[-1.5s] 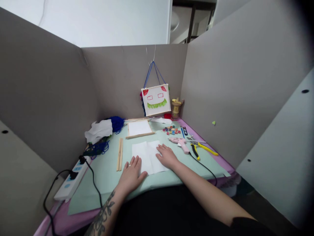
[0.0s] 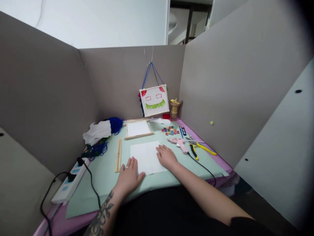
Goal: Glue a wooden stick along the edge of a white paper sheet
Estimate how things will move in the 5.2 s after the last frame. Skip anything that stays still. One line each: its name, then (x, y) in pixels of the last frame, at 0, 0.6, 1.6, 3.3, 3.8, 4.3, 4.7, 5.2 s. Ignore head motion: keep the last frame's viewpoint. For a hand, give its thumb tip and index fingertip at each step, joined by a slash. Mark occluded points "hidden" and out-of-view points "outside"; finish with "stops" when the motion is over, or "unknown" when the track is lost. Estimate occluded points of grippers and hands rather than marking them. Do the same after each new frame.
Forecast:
thin wooden stick: hidden hidden hidden (118, 158) (144, 161) (145, 163) (147, 158) (147, 159)
left hand: (143, 173)/(136, 160) (152, 160)/(146, 149) (148, 159)/(143, 149) (117, 156)/(115, 162) (145, 159)/(142, 164) (142, 169)/(142, 157) (149, 172)/(146, 159) (147, 172)/(144, 160)
right hand: (158, 154)/(156, 148) (159, 153)/(157, 147) (148, 158)/(148, 149) unknown

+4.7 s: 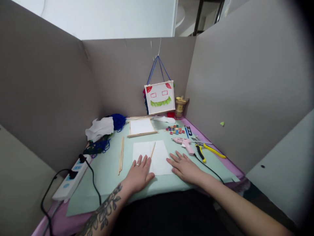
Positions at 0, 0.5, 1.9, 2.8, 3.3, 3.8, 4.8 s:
thin wooden stick: (151, 158) (151, 159) (150, 160) (149, 160) (150, 153) (151, 145) (151, 149)
pink hot glue gun: (185, 143) (185, 143) (182, 137) (165, 133) (162, 132) (159, 132) (147, 136)
translucent glue stick: hidden hidden (202, 143) (202, 143) (202, 143) (202, 143) (194, 130)
left hand: (153, 174)/(150, 159) (151, 173)/(147, 160) (153, 154)/(149, 160) (152, 153)/(149, 159) unknown
right hand: (173, 171)/(166, 161) (169, 170)/(168, 171) (182, 143)/(187, 138) (163, 139)/(163, 134) (164, 138)/(161, 139) (159, 132)/(157, 138) (189, 127)/(186, 126)

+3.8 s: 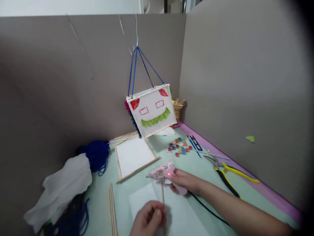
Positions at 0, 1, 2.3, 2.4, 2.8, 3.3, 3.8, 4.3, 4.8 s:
thin wooden stick: (163, 213) (168, 229) (165, 231) outside outside outside (127, 230) (158, 203) (154, 206)
pink hot glue gun: (167, 172) (152, 193) (150, 196) (153, 196) (167, 205) (173, 183) (176, 180) (181, 170) (153, 184)
translucent glue stick: (213, 155) (203, 143) (171, 176) (176, 179) (186, 172) (197, 164) (206, 163) (216, 158) (186, 158)
left hand: (160, 209)/(164, 210) (161, 213)/(167, 212) (160, 216)/(167, 213) (164, 220)/(172, 216) outside outside outside (150, 214)/(151, 207) (178, 235)/(165, 198)
right hand: (168, 175)/(164, 178) (201, 145)/(195, 144) (179, 198)/(182, 206) (180, 209)/(173, 200) (167, 216)/(169, 222) (172, 192)/(173, 191) (176, 191)/(176, 190) (179, 180)/(180, 181) (155, 194)/(149, 191)

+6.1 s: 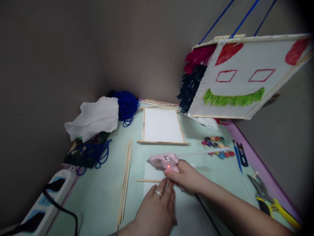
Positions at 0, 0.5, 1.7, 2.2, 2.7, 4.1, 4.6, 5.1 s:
pink hot glue gun: (166, 163) (170, 162) (185, 165) (193, 167) (201, 169) (220, 172) (217, 171) (210, 170)
translucent glue stick: (204, 153) (209, 153) (233, 160) (244, 164) (258, 169) (287, 178) (284, 173) (268, 170)
left hand: (179, 222)/(176, 192) (179, 222)/(175, 192) (175, 215)/(175, 191) (175, 215)/(173, 191) (174, 214)/(173, 191) (166, 207)/(173, 191) stops
right hand: (166, 172)/(161, 170) (170, 172)/(168, 174) (184, 175)/(177, 171) (192, 176)/(188, 176) (199, 178)/(199, 182) (218, 182)/(223, 189) (212, 181)/(221, 188) (207, 180)/(214, 186)

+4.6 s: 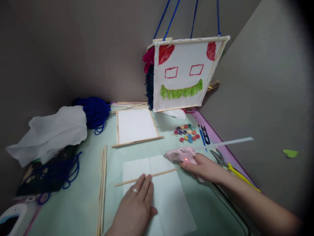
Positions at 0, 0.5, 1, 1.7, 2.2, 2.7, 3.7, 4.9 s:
pink hot glue gun: (184, 156) (180, 157) (183, 158) (179, 154) (181, 154) (185, 154) (177, 155) (186, 156)
translucent glue stick: (224, 144) (216, 144) (223, 147) (212, 138) (213, 139) (219, 140) (210, 141) (221, 146)
right hand: (181, 165)/(189, 169) (178, 166)/(185, 169) (183, 167)/(181, 165) (176, 162)/(184, 167) (179, 162)/(188, 167) (183, 162)/(192, 168) (176, 164)/(184, 169) (185, 164)/(187, 166)

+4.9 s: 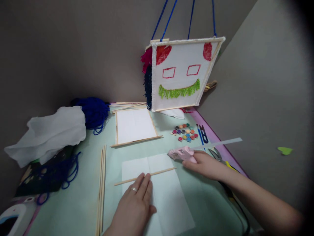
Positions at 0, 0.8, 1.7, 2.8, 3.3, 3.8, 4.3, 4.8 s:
thin wooden stick: (146, 176) (145, 175) (147, 174) (151, 152) (146, 158) stops
pink hot glue gun: (184, 155) (196, 152) stops
translucent glue stick: (218, 144) (222, 146) (214, 151) stops
left hand: (148, 202)/(152, 184) (146, 201)/(151, 182) (115, 179)/(117, 183) (129, 186)/(125, 192) (128, 192)/(121, 194) (124, 196)/(121, 193) (125, 194)/(121, 190) (126, 194)/(121, 190)
right hand: (183, 162)/(185, 165) (201, 158)/(198, 153) (179, 165)/(177, 170) (187, 160)/(185, 146) (176, 174)/(176, 155) stops

